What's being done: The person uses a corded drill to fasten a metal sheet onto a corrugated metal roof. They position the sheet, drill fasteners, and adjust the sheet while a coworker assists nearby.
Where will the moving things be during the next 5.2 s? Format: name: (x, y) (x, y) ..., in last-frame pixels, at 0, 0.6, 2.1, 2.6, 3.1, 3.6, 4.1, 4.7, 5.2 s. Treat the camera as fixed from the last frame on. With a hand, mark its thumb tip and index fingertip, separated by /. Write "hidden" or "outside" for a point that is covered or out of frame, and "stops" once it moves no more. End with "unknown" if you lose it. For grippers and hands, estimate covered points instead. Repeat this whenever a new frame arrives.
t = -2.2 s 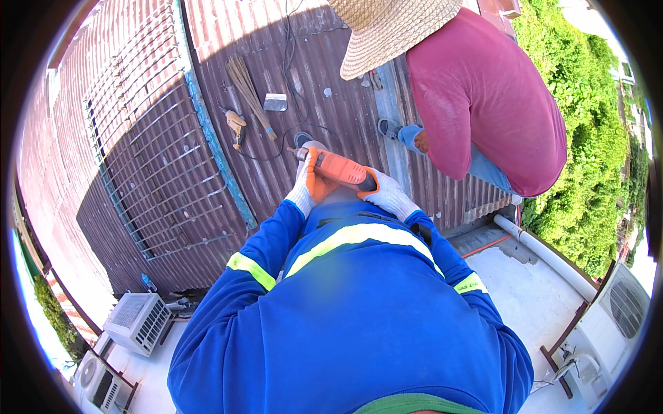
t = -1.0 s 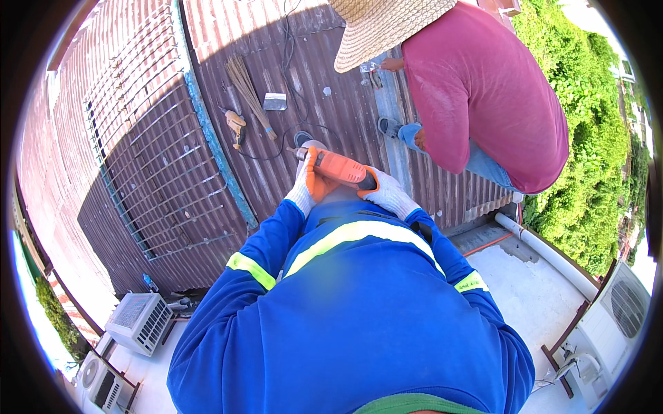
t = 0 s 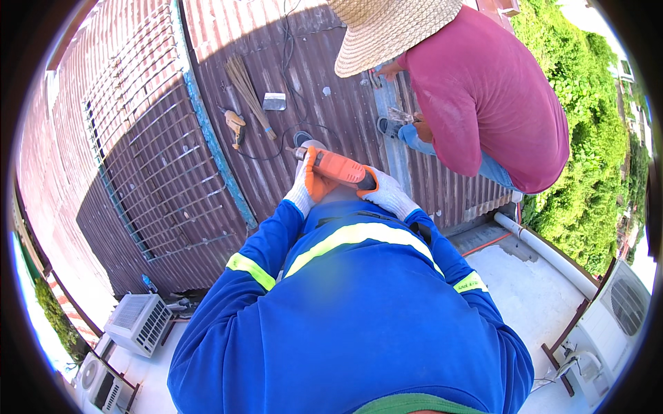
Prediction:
orange corded drill: (339, 169) (335, 170) (365, 91) (358, 103) (354, 105) (360, 100) stops
left hand: (309, 148)/(326, 153) (308, 143)/(331, 149) (371, 74)/(369, 82) (368, 91)/(366, 98) (364, 89)/(361, 99) (372, 87)/(368, 94) stops

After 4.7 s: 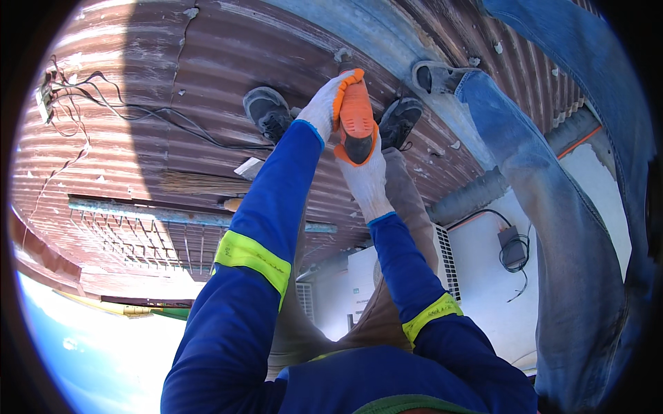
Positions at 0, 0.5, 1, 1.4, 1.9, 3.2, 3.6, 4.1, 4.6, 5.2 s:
orange corded drill: (356, 112) (357, 117) (361, 127) (354, 137) (325, 101) (324, 91) stops
left hand: (356, 70)/(360, 84) (357, 73)/(363, 82) (362, 80)/(367, 91) (345, 91)/(356, 102) (313, 81)/(298, 84) (332, 109)/(315, 115) (372, 189)/(348, 151) (410, 230)/(389, 172) stops
right hand: (335, 148)/(364, 119) (333, 152)/(355, 130) (340, 169)/(362, 142) (341, 184)/(361, 149) (353, 74)/(370, 50) (365, 60)/(359, 57) (362, 63)/(355, 53) (361, 58)/(356, 52) stops

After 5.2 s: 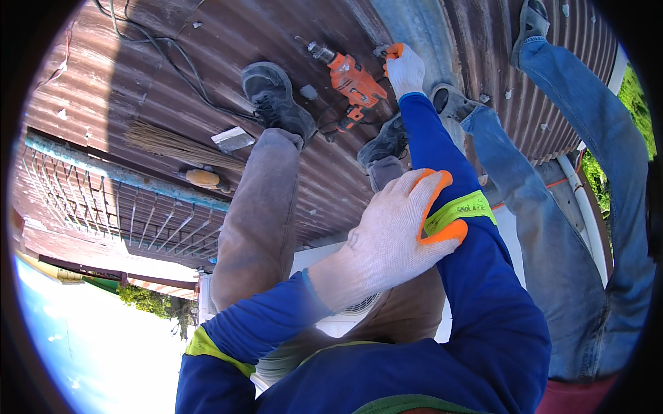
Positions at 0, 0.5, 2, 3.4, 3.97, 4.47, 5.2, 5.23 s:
left hand: (457, 235)/(443, 176) (452, 235)/(441, 176) (449, 234)/(437, 175) (345, 194)/(263, 102) (351, 140)/(307, 94) (328, 269)/(322, 234) (317, 296)/(321, 290) (301, 292)/(304, 285)
right hand: (392, 56)/(389, 50) (394, 53)/(388, 47) (395, 48)/(388, 44) (235, 107)/(223, 99) (322, 123)/(321, 99) (432, 211)/(436, 186) (430, 285)/(441, 259) (430, 286)/(442, 261)

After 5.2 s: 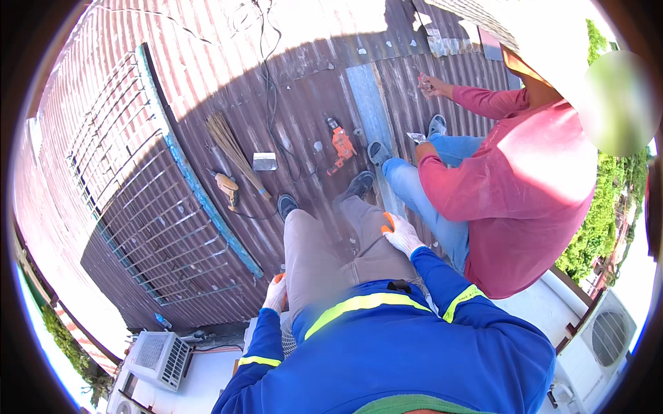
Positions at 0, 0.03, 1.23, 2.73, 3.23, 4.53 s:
left hand: (289, 277)/(293, 277) (279, 266)/(281, 265) (230, 218)/(232, 217) (240, 229)/(241, 228) stops
right hand: (384, 229)/(388, 213) (384, 232)/(389, 216) (392, 241)/(396, 227) (396, 247)/(399, 235) (397, 244)/(400, 233) (396, 251)/(399, 237)

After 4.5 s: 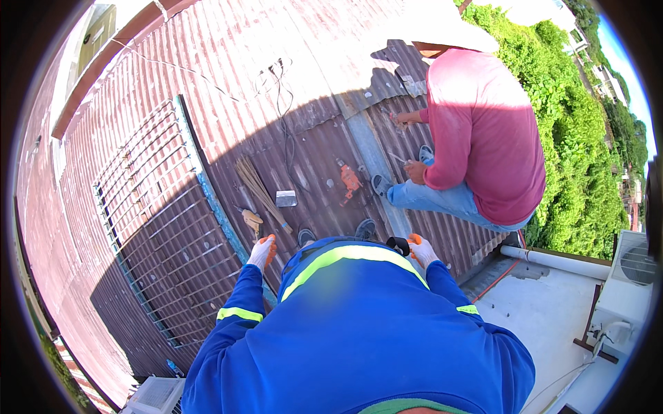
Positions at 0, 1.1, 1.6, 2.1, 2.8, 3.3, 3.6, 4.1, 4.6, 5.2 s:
right hand: (407, 245)/(408, 236) (404, 243)/(405, 235) (407, 243)/(407, 235) (404, 243)/(405, 235) (402, 243)/(403, 236) (402, 243)/(402, 236) (400, 241)/(400, 235) (399, 243)/(400, 237) (401, 244)/(400, 237) (393, 249)/(396, 238)

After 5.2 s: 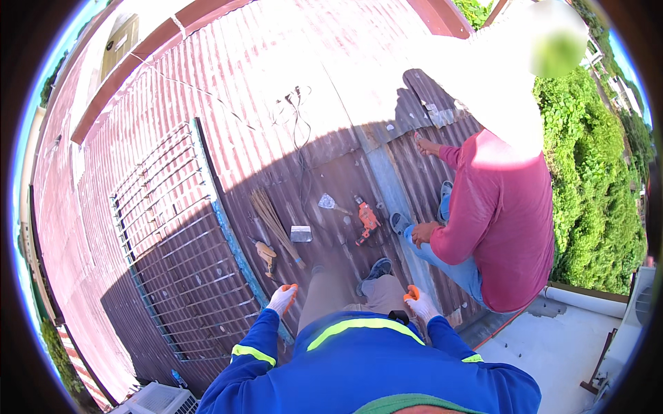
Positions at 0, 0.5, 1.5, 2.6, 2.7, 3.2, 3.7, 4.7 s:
left hand: (295, 284)/(295, 284) (302, 200)/(290, 194) (303, 193)/(292, 184) (305, 192)/(294, 184) (305, 192)/(295, 184) (305, 192)/(295, 184) (305, 192)/(294, 184) (299, 192)/(288, 182)
right hand: (405, 298)/(409, 286) (388, 272)/(397, 256) (383, 261)/(394, 249) (382, 243)/(392, 231) (380, 241)/(390, 228) (377, 241)/(388, 227) (382, 249)/(393, 236) (400, 202)/(409, 189)

